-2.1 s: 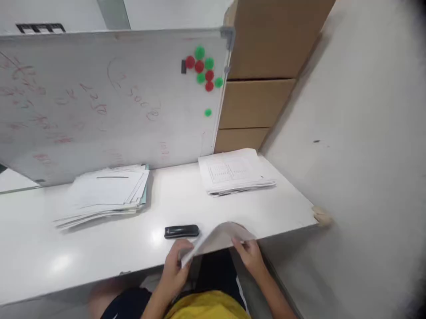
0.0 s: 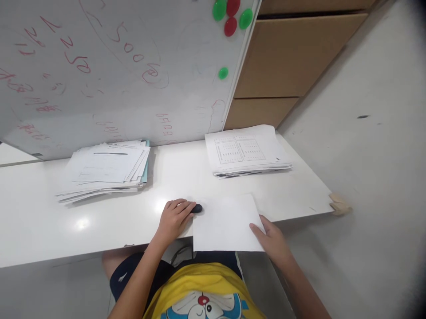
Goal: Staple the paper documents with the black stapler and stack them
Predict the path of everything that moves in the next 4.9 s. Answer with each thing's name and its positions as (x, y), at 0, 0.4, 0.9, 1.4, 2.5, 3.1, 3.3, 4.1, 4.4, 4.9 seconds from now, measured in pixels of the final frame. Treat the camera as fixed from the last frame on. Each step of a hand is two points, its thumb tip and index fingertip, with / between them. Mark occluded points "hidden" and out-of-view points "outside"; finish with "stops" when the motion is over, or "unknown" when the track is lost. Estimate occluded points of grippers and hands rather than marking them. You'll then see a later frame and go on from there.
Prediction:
black stapler: (188, 208) (187, 211) (176, 220) stops
blank white paper set: (226, 222) (225, 218) (241, 149) (243, 151) stops
printed form sheets with dark header line: (105, 164) (105, 164) (105, 164) (135, 179) (149, 188) (157, 182) (158, 183) (158, 175) (163, 185) (177, 191)
certificate sheet with gray border: hidden hidden hidden hidden hidden (126, 193) (123, 190) (109, 171) stops
left hand: (190, 212)/(197, 204) (187, 212)/(195, 204) (132, 183)/(123, 170) (143, 201)/(152, 185) (111, 204)/(122, 203) (102, 191)/(109, 187) (109, 189)/(111, 185) (75, 177)/(76, 179) (124, 197)/(96, 177) (156, 203)/(158, 193)
right hand: (250, 223)/(246, 217) (244, 204)/(235, 197) (266, 149)/(265, 144) (185, 182)/(182, 177) (165, 175)/(165, 173) (177, 171)/(177, 169) (175, 173)/(175, 169) (176, 162)/(178, 158) (190, 172)/(196, 169) (199, 184)/(199, 178)

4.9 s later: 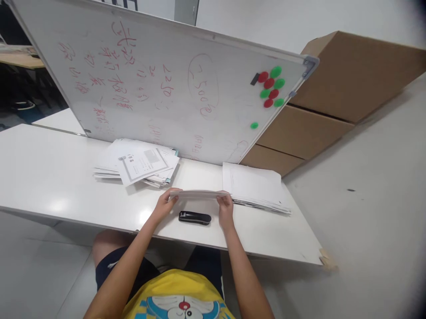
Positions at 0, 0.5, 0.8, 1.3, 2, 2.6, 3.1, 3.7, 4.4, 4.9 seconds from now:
printed form sheets with dark header line: (198, 194) (224, 210) (240, 236) (241, 233) (228, 236) (228, 233) (267, 192) (256, 180) stops
certificate sheet with gray border: (144, 164) (144, 164) (144, 164) (144, 164) (144, 164) (144, 164) (144, 164) (190, 187) (236, 208) (232, 208)
white paper with lines of printed text: hidden hidden hidden hidden hidden hidden hidden (155, 157) (167, 163) (180, 174)
left hand: (180, 197)/(181, 191) (185, 212)/(189, 205) (198, 218)/(205, 210) (198, 217)/(204, 210) (197, 218)/(208, 210) (204, 224)/(216, 211) (154, 184)/(152, 168) (181, 214)/(190, 203) (162, 179)/(169, 173) (167, 177)/(170, 172)
right hand: (217, 195)/(216, 191) (242, 216)/(239, 213) (258, 240)/(256, 238) (260, 237)/(257, 235) (249, 235)/(244, 233) (247, 232)/(242, 230) (286, 204)/(282, 200) (225, 211)/(217, 199) (234, 224)/(236, 226) (232, 223)/(235, 226)

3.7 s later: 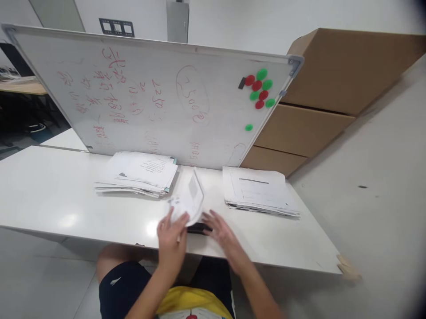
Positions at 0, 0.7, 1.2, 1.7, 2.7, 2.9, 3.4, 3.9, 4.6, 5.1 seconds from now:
certificate sheet with gray border: (188, 197) (237, 217) (234, 216) (243, 213) (235, 217) (237, 217) (248, 225) (221, 190) hidden hidden
white paper with lines of printed text: (150, 169) (164, 174) (177, 183) (173, 181) (163, 175) (215, 207) (232, 223) (216, 233) (179, 240) (184, 233)
left hand: (179, 226)/(187, 214) (161, 189)/(168, 183) (166, 187)/(169, 182) unknown
right hand: (223, 221)/(216, 208) (235, 234)/(238, 237) (234, 233)/(238, 236) (243, 229)/(242, 228) (236, 234)/(237, 239) (226, 237)/(220, 236) (229, 239)/(218, 226) (238, 247)/(227, 230) (203, 255)/(199, 247) (205, 246)/(206, 231)

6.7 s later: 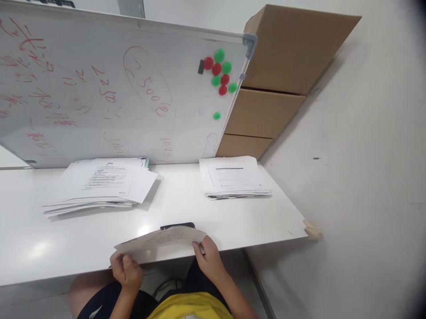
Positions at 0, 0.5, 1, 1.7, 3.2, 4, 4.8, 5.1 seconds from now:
white paper with lines of printed text: (160, 244) (231, 230) (220, 240) (212, 245) (235, 176) stops
white paper set with blank top sheet: hidden (118, 179) (118, 179) (118, 179) (112, 192) (129, 198) (117, 232) (103, 267)
left hand: (124, 254)/(125, 250) (180, 239)/(182, 226) (183, 229)/(191, 219) (190, 229)/(195, 220) (121, 206)/(125, 204) (128, 215)/(136, 212) (126, 258)/(139, 254) (105, 310)/(99, 297)
right hand: (196, 244)/(191, 242) (251, 246)/(250, 245) (248, 249)/(243, 246) (238, 249)/(234, 247) (216, 204)/(211, 194) (171, 203)/(168, 194) (158, 236)/(140, 228) (141, 272)/(128, 266)

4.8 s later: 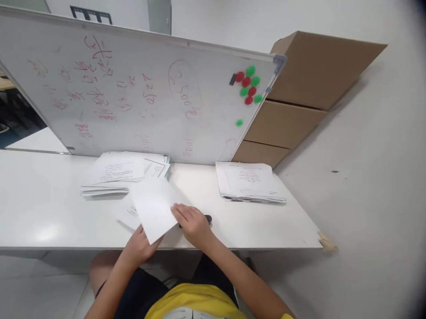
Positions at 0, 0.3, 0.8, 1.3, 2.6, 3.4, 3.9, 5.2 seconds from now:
black stapler: (202, 220) (202, 220) (202, 220) (202, 220) (202, 220) (201, 214) (200, 215) (194, 218)
white paper set with blank top sheet: (154, 208) (139, 238) (156, 245) (187, 213) (248, 238) (237, 234) (238, 229) (253, 178)
left hand: (152, 236)/(163, 234) (132, 278)/(129, 265) (144, 256)/(139, 243) (145, 227)/(136, 204) (201, 228)/(203, 220) (203, 219)/(208, 208) (198, 218)/(210, 211) (160, 185)/(155, 184)
right hand: (184, 220)/(170, 210) (165, 251)/(153, 243) (173, 261)/(175, 239) (204, 225)/(199, 216) (266, 233)/(261, 231) (255, 229)/(249, 226) (254, 221)/(247, 218) (230, 199)/(228, 192)

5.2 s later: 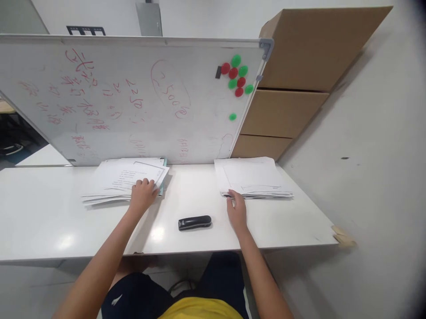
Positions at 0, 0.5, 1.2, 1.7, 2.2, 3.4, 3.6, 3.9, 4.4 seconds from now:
printed text sheets with gray corner mark: (138, 175) (208, 201) (255, 218) (256, 226) (244, 238) (234, 235) (232, 233) (245, 230) (249, 176)
left hand: (156, 190)/(152, 189) (212, 222)/(216, 219) (226, 214)/(221, 196) (220, 222)/(214, 205) (205, 221)/(206, 212) (201, 222)/(213, 214) (199, 224)/(213, 214) (195, 222)/(203, 210) (143, 205)/(140, 194)
right hand: (229, 198)/(226, 191) (221, 209)/(216, 202) (274, 224)/(269, 221) (278, 232)/(273, 231) (264, 235)/(255, 228) (254, 228)/(247, 219) (251, 228)/(244, 218) (265, 218)/(260, 208) (266, 176)/(272, 165)

